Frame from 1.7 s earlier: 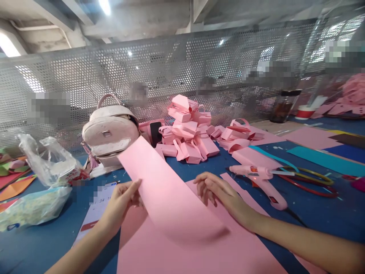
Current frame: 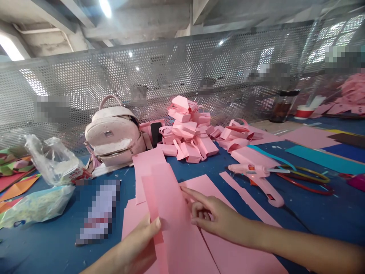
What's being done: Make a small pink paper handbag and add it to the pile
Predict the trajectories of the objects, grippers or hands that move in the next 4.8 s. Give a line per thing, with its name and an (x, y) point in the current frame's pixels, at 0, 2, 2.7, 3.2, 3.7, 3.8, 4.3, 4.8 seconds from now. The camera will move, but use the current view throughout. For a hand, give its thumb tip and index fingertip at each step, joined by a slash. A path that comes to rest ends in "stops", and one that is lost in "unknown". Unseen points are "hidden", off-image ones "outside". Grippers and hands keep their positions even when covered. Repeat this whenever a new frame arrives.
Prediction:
pink paper sheet with fold creases: (174, 222) (188, 227) (171, 213) (167, 215) (164, 213) (165, 212) (170, 211) (169, 210)
left hand: (166, 215)/(182, 211) (164, 241)/(184, 230) (174, 273)/(182, 235) unknown

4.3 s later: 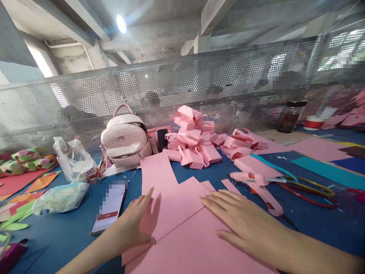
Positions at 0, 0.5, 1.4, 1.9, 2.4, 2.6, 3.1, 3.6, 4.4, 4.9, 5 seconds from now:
pink paper sheet with fold creases: (173, 212) (172, 211) (177, 216) (183, 227) (185, 232) (184, 233) (178, 214) (192, 256) (193, 218) stops
left hand: (149, 240)/(153, 187) (147, 227)/(153, 198) unknown
right hand: (218, 228)/(201, 203) (219, 230)/(204, 209) (224, 234)/(206, 213) (222, 223)/(203, 203) (216, 221)/(197, 204) (216, 220)/(196, 203) (208, 202)/(205, 200) outside/(223, 259) (200, 202)/(203, 195) (208, 220)/(201, 201) (209, 221)/(198, 198)

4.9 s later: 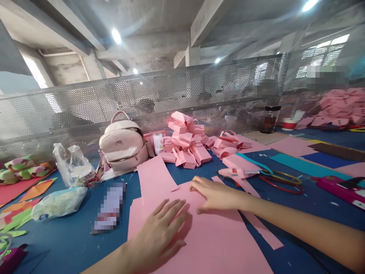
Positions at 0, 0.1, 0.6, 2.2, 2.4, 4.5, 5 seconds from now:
pink paper sheet with fold creases: (188, 212) (188, 211) (187, 206) (177, 202) (177, 202) (174, 203) (177, 198)
left hand: (185, 244)/(193, 212) (183, 240)/(192, 210) (168, 208)/(178, 184) (167, 219)/(176, 206) (165, 216)/(176, 206) unknown
right hand: (199, 210)/(192, 195) (199, 211)/(191, 193) (202, 195)/(199, 197) (185, 213)/(172, 201) (187, 213)/(173, 203) (187, 222)/(172, 201) (187, 221)/(173, 202)

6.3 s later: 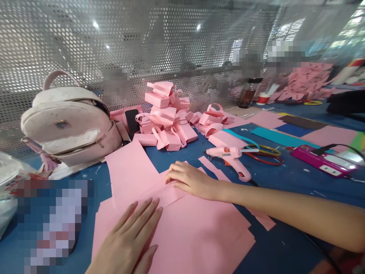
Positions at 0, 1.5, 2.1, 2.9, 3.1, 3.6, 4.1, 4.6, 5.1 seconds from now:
left hand: (151, 237)/(163, 209) (151, 233)/(161, 209) (158, 253)/(163, 208) (162, 269)/(161, 216) (162, 270)/(162, 216) (160, 264)/(160, 209) (161, 263)/(160, 209) (150, 227)/(158, 212) (138, 222)/(133, 206)
right hand: (171, 183)/(167, 186) (183, 197)/(162, 197) (170, 212)/(154, 194) (113, 224)/(104, 216) (129, 216)/(118, 206) (189, 183)/(179, 175) (193, 181)/(190, 166) (190, 182)/(193, 164) (174, 198)/(169, 183)

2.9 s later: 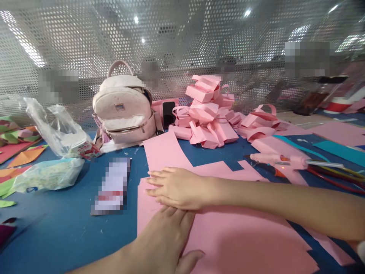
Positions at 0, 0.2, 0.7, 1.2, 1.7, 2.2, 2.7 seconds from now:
pink paper sheet with fold creases: (197, 190) (198, 192) (202, 190) (203, 188) (204, 188) (199, 192) (197, 191)
left hand: (203, 257)/(198, 209) (204, 258)/(200, 209) (197, 252)/(206, 202) (198, 252)/(206, 202) (192, 215)/(198, 205) (177, 207)/(174, 191) (172, 192)/(173, 200)
right hand: (157, 201)/(147, 193) (171, 199)/(159, 187) (232, 186)/(218, 175) (236, 185)/(230, 169) (232, 185)/(236, 167) (214, 195)/(209, 180) (220, 185)/(218, 194)

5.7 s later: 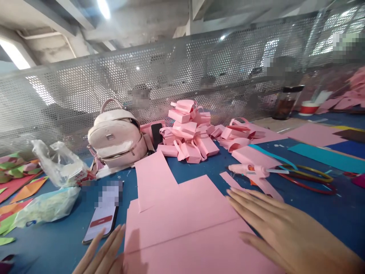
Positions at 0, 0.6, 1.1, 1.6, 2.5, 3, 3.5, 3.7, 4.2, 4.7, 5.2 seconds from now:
pink paper sheet with fold creases: (185, 228) (183, 224) (184, 224) (182, 204) (179, 203) (182, 222) (177, 217) (178, 209) (178, 203) (177, 206) (175, 209)
right hand: (235, 233)/(223, 202) (226, 249)/(206, 206) (230, 230)/(216, 205) (210, 198)/(206, 207) (201, 197)/(181, 178) (204, 185)/(195, 191) (197, 193)/(177, 188) (193, 213)/(176, 198) (198, 213)/(180, 203) (199, 209)/(180, 205) (198, 237)/(176, 209)

